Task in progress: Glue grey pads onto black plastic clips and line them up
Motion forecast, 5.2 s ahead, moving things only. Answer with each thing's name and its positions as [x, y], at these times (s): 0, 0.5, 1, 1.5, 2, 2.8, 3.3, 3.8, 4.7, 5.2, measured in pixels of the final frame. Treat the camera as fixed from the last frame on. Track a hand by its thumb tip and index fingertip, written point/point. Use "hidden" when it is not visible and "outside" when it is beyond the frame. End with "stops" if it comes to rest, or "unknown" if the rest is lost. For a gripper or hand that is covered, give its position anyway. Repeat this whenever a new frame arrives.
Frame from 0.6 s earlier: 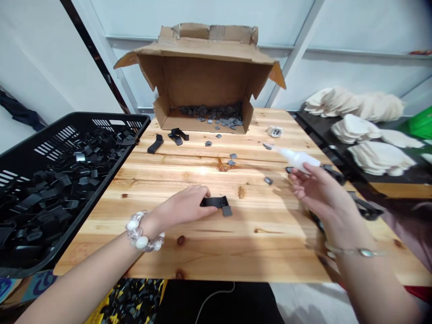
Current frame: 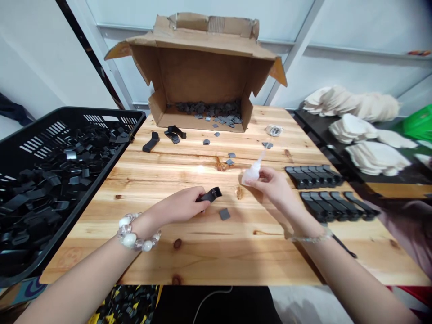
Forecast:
black plastic clip: [210, 195] [212, 186] [213, 187] [222, 204] stops
grey square pad: [224, 214] [224, 214] [226, 198] stops
left hand: [211, 202]/[205, 206] [214, 193]/[217, 195] [216, 194]/[221, 192] [225, 211]/[229, 204] [225, 213]/[228, 211] [225, 216]/[230, 210] [225, 217]/[230, 212] [225, 217]/[230, 212] [225, 217]/[231, 210] [225, 214]/[232, 206]
right hand: [244, 180]/[247, 174] [238, 206]/[237, 200] [228, 200]/[229, 201] [230, 196]/[233, 198] [229, 196]/[231, 199] [230, 196]/[236, 195] [231, 197]/[230, 197] stops

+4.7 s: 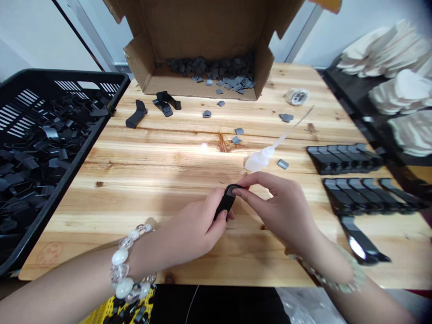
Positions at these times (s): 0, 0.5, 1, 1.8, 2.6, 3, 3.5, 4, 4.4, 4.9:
black plastic clip: [226, 202] [226, 201] [230, 208] [234, 213] [233, 211] [232, 212] [231, 212] [223, 192] [222, 188] [222, 186]
grey square pad: [230, 191] [230, 190] hidden hidden hidden hidden hidden [228, 181] [226, 176] [225, 174]
left hand: [227, 213]/[235, 203] [227, 211]/[236, 199] [234, 216]/[245, 207] [235, 224]/[247, 217] [235, 224]/[245, 219] [234, 222]/[245, 217] [234, 223]/[246, 214] [227, 203]/[234, 194] [225, 199]/[234, 188] [226, 199]/[233, 191]
right hand: [237, 189]/[237, 190] [238, 189]/[237, 187] [232, 194]/[239, 213] [233, 197]/[241, 218] [231, 198]/[244, 217] [232, 199]/[242, 218] [232, 202]/[253, 216] [240, 205]/[254, 214] [258, 179]/[265, 205] [251, 174]/[258, 204]

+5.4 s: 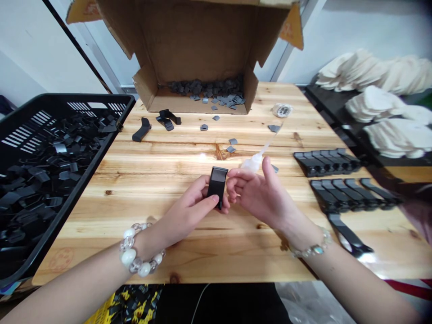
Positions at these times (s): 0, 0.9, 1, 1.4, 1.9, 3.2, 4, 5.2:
black plastic clip: [217, 186] [205, 175] [206, 175] [210, 177] outside [360, 235] stops
grey square pad: [219, 176] [204, 165] [205, 165] [209, 169] [410, 183] [347, 219] stops
row of padded black clips: [352, 193] [352, 193] [352, 193] [352, 193] [352, 193] [352, 193] [350, 192] outside
left hand: [222, 195]/[227, 187] [211, 184]/[214, 173] [212, 185]/[214, 173] [218, 190]/[217, 175] [210, 174]/[218, 180] [287, 224]/[277, 218] [369, 182]/[366, 179] outside
right hand: [262, 156]/[228, 178] [274, 157]/[218, 170] [274, 157]/[219, 168] [263, 168]/[219, 170] outside outside [431, 165]/[367, 164] outside

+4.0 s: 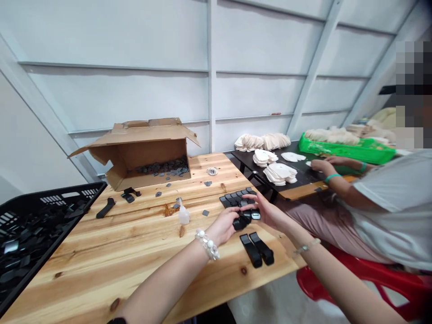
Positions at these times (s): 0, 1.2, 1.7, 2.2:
row of padded black clips: [246, 217] outside hidden hidden
left hand: [242, 208]/[244, 206] outside unknown
right hand: [256, 193]/[243, 198] outside [248, 191]/[241, 193] [241, 184]/[240, 185]

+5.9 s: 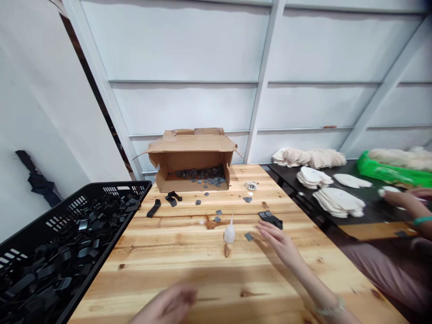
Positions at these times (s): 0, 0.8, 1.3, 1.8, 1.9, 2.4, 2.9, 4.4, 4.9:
white glue bottle: [229, 233] [202, 183] [183, 182] [227, 223] [228, 222] [230, 225] [230, 225] [247, 218] [260, 221]
black plastic clip: [154, 208] [154, 208] [154, 208] [154, 208] [154, 208] [154, 208] [159, 208] [224, 266] [219, 294]
left hand: [201, 289]/[204, 279] [201, 186]/[199, 176] [172, 181]/[174, 174] [231, 227]/[228, 222] [232, 227]/[227, 221] [184, 210]/[173, 196] [165, 209]/[162, 201] [212, 259]/[216, 261] [214, 306]/[214, 279]
right hand: [261, 230]/[256, 228] [240, 225]/[239, 220] [239, 227]/[238, 222] [246, 222]/[245, 218] [247, 222]/[245, 218] [241, 229]/[242, 216] [239, 232]/[239, 220] [246, 219]/[245, 217] [260, 211]/[262, 214]

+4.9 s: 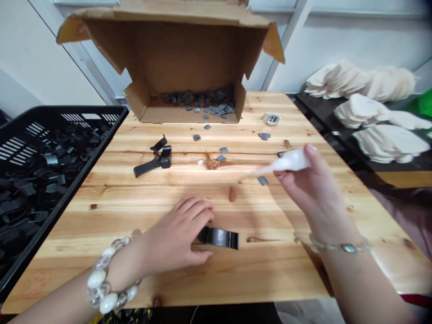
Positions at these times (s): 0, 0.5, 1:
white glue bottle: [293, 161] [293, 161] [303, 158]
black plastic clip: [219, 238] [220, 227] [218, 229]
left hand: [212, 253]/[214, 226] [218, 245]/[209, 228] [228, 165]/[224, 159]
right hand: [301, 144]/[302, 150] [303, 143]/[301, 153] [314, 142]/[310, 151]

